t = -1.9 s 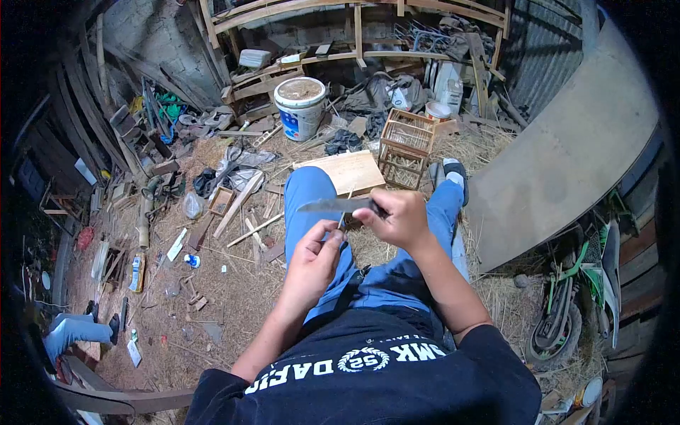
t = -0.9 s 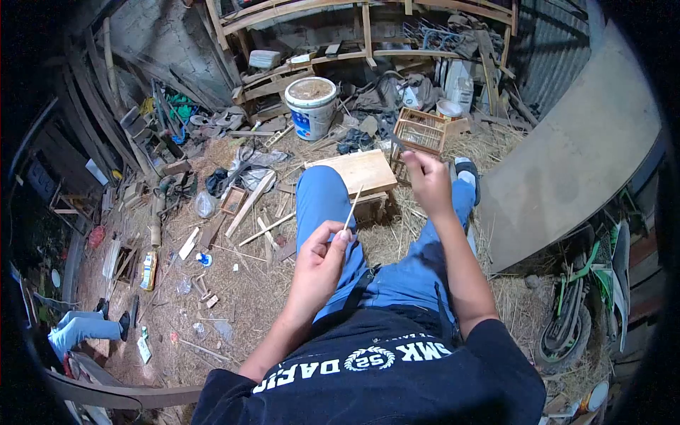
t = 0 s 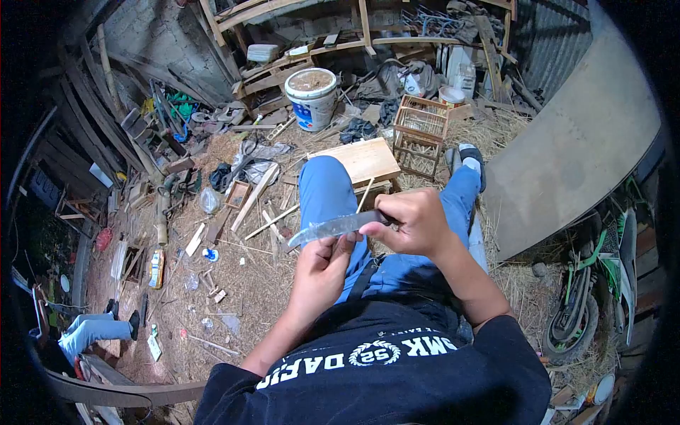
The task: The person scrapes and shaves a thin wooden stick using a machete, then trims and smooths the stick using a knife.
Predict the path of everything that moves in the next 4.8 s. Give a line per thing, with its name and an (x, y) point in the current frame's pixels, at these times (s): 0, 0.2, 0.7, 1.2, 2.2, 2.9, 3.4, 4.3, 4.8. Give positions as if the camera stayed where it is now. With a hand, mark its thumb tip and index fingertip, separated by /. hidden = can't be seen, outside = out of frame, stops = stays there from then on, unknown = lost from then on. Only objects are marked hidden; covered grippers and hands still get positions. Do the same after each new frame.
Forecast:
knife with dark handle: (352, 222) (396, 142) (399, 155) (349, 150) (409, 109) (420, 114) (444, 137) (378, 222) (372, 214)
thin wooden stick: (360, 207) (374, 221) (367, 206) (333, 219) (356, 192) (397, 165) (414, 173) (400, 165) (397, 166)
left hand: (348, 230)/(357, 234) (359, 242)/(367, 247) (357, 233)/(353, 231) (324, 251)/(324, 246) (322, 243)/(321, 246) (360, 217)/(360, 221) (372, 228)/(371, 231) (371, 228)/(381, 236) (369, 234)/(376, 247)
right hand: (361, 228)/(386, 219) (404, 161)/(417, 176) (399, 174)/(393, 198) (342, 190)/(347, 191) (389, 145)/(392, 152) (412, 149)/(413, 154) (427, 158)/(423, 165) (388, 229)/(406, 217) (387, 213)/(409, 207)

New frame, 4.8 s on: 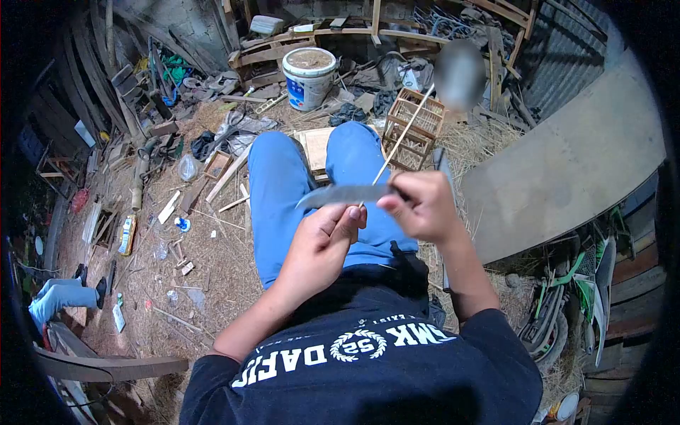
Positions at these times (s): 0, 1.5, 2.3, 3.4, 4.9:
knife with dark handle: (363, 193) (392, 134) (461, 124) (404, 151) (404, 123)
thin wooden stick: (397, 146) (254, 132) (347, 158) (370, 153) (367, 145)
left hand: (358, 214)/(363, 229) (266, 142)/(274, 136) (241, 171)/(247, 167) (336, 186)/(338, 194) (346, 170)/(347, 178)
right hand: (381, 194)/(402, 192) (387, 154)/(379, 170) (445, 138)/(449, 148) (410, 162)/(418, 174) (404, 128)/(411, 137)

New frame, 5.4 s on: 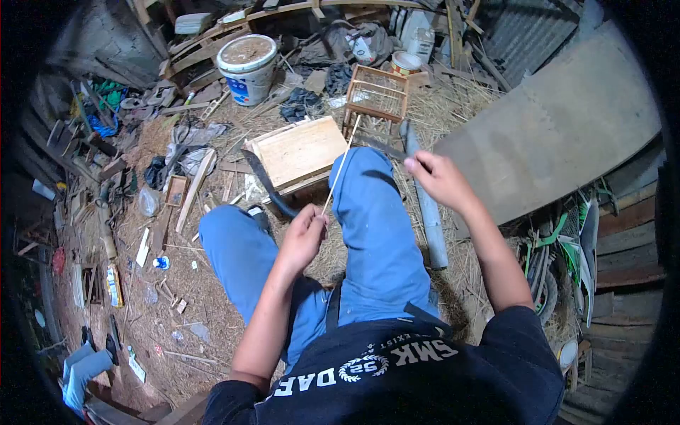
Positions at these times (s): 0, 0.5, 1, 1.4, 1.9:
knife with dark handle: (393, 152) (407, 198) (393, 193) stops
thin wooden stick: (341, 166) (400, 180) (397, 172) (395, 174) (389, 191)
left hand: (324, 216)/(327, 222) (370, 218)/(371, 229) (372, 208)/(370, 219) (368, 212)/(366, 221) (358, 231)/(356, 234)
right hand: (407, 162)/(415, 169) (420, 207)/(432, 211) (402, 201)/(420, 208) stops

